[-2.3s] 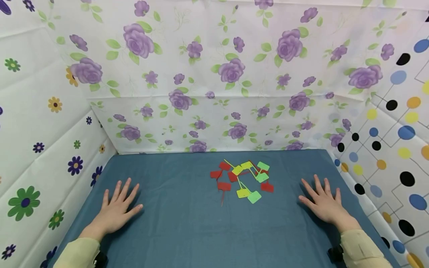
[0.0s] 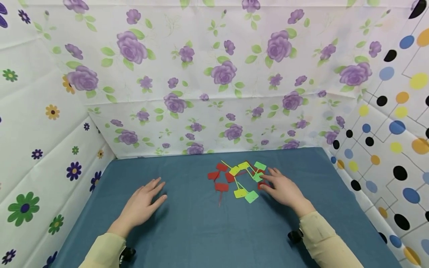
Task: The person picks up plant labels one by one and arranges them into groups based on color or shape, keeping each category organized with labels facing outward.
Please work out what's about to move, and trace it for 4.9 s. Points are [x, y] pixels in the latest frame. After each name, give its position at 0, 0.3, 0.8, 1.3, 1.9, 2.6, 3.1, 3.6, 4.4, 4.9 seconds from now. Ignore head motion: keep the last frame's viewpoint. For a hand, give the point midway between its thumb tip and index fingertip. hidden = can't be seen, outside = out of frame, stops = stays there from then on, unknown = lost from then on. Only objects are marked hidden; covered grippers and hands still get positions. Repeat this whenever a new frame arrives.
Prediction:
yellow plant label: [234, 170] [234, 170] [234, 170] [234, 170] [233, 170] [230, 170] [232, 163] [217, 160] [169, 181] [154, 189]
left hand: [165, 189] [167, 190] [168, 190] [169, 189] [171, 187] [172, 189] [174, 188] [167, 190] [150, 194] [143, 196]
right hand: [257, 181] [248, 179] [237, 178] [232, 170] [232, 170] [232, 174] [232, 166] [219, 161] [173, 177] [159, 183]

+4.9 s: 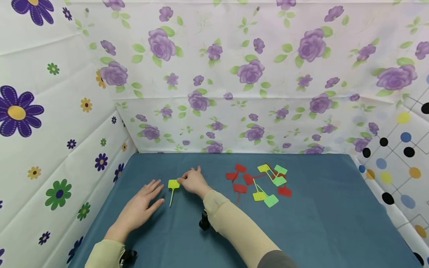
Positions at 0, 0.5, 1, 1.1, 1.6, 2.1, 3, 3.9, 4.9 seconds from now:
right hand: [178, 179] [176, 179] [179, 180] [179, 180] [178, 181] [179, 181] [182, 179] [246, 189] [278, 191]

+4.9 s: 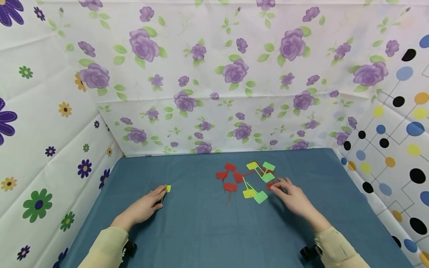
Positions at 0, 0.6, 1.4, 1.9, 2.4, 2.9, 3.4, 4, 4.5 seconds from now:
right hand: [267, 187] [265, 189] [254, 190] [241, 190] [241, 193] [242, 191] [244, 191] [245, 190] [244, 194]

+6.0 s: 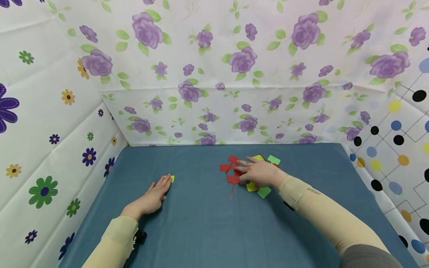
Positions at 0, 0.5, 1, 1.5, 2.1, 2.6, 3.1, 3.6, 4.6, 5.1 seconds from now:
yellow plant label: [252, 187] [253, 186] [255, 183] [246, 178] [217, 182] [206, 182] [203, 180] [192, 179] [179, 179] [178, 179]
right hand: [245, 180] [243, 182] [250, 179] [242, 174] [220, 179] [209, 181] [206, 177] [195, 177] [183, 175] [183, 176]

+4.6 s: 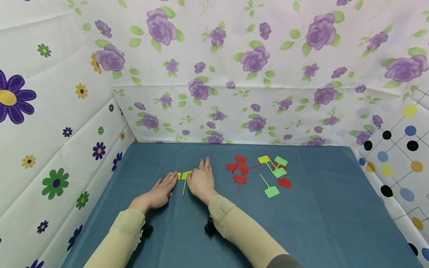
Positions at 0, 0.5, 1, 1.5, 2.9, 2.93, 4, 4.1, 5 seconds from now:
left hand: [174, 182] [174, 182] [174, 182] [174, 182] [179, 170] [179, 170] unknown
right hand: [190, 173] [189, 174] [190, 175] [191, 177] [200, 184] [200, 184] [205, 184] [205, 184] [215, 180]

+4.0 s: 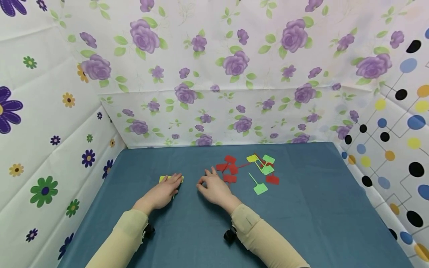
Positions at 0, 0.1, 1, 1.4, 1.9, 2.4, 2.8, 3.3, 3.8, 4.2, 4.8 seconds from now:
right hand: [195, 185] [195, 185] [204, 181] [220, 173] [235, 165] [246, 159] [249, 157] stops

